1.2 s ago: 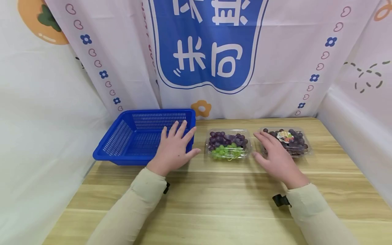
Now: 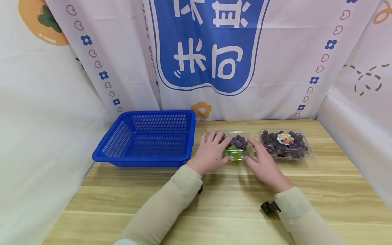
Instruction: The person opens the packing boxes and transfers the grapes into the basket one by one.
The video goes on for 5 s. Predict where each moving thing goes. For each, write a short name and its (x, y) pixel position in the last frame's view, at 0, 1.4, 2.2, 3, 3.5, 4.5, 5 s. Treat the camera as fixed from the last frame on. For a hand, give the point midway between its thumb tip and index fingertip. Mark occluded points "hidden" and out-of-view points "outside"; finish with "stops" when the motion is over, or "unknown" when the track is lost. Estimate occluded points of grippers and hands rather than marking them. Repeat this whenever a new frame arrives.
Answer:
left hand: (226, 147) (231, 146) (231, 144) (232, 142) (231, 142) (231, 140) (227, 143)

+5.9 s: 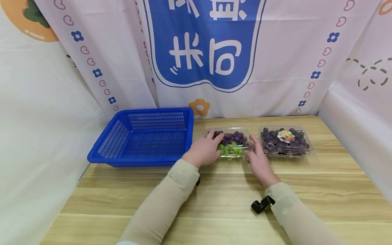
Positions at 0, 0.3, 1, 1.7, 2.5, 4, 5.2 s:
left hand: (218, 142) (217, 141) (215, 141) (218, 133) (218, 124) (228, 146) (229, 147)

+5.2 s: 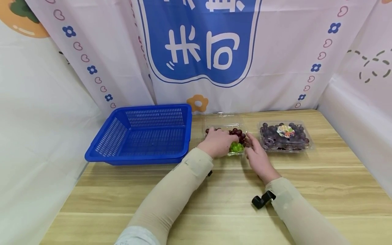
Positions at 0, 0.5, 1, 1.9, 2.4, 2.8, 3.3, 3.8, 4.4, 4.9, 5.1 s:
bunch of green grapes: (233, 147) (233, 143) (234, 143) (235, 143) (227, 130) (224, 120) (188, 87) (164, 96) (172, 119) (171, 134) (174, 139)
left hand: (228, 144) (223, 137) (227, 137) (232, 145) (225, 126) (222, 109) (184, 73) (160, 84) (171, 111) (170, 121) (172, 124)

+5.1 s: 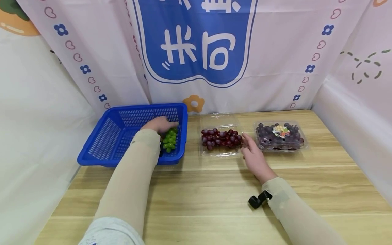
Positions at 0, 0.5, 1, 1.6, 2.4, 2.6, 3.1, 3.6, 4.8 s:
bunch of dark red grapes: (220, 138) (220, 138) (220, 138) (220, 138) (220, 138) (220, 138) (227, 138) (225, 138) (226, 133)
left hand: (168, 124) (169, 123) (174, 114) (206, 113) (228, 128) (229, 131) (230, 137) (228, 138) (225, 133)

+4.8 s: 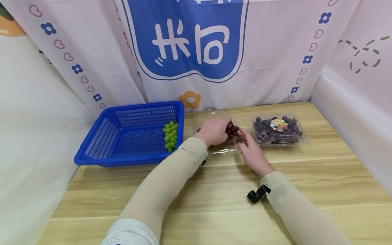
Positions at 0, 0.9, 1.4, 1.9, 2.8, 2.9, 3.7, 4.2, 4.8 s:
bunch of dark red grapes: (221, 130) (198, 96) (169, 97) (156, 117) (155, 133) (155, 134) (156, 137) stops
left hand: (222, 129) (192, 78) (162, 74) (156, 102) (150, 115) (150, 115) (154, 110) (159, 101) (186, 105)

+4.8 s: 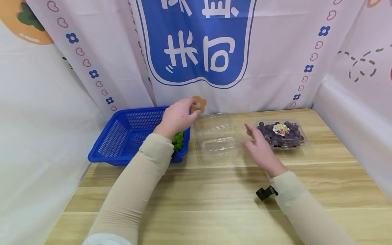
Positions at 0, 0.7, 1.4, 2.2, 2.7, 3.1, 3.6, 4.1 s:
left hand: (194, 108) (245, 126) (280, 134) (275, 135) (274, 134) (275, 135) (274, 134) (271, 132)
right hand: (239, 129) (309, 128) (296, 136) (293, 135) (294, 135) (295, 134) stops

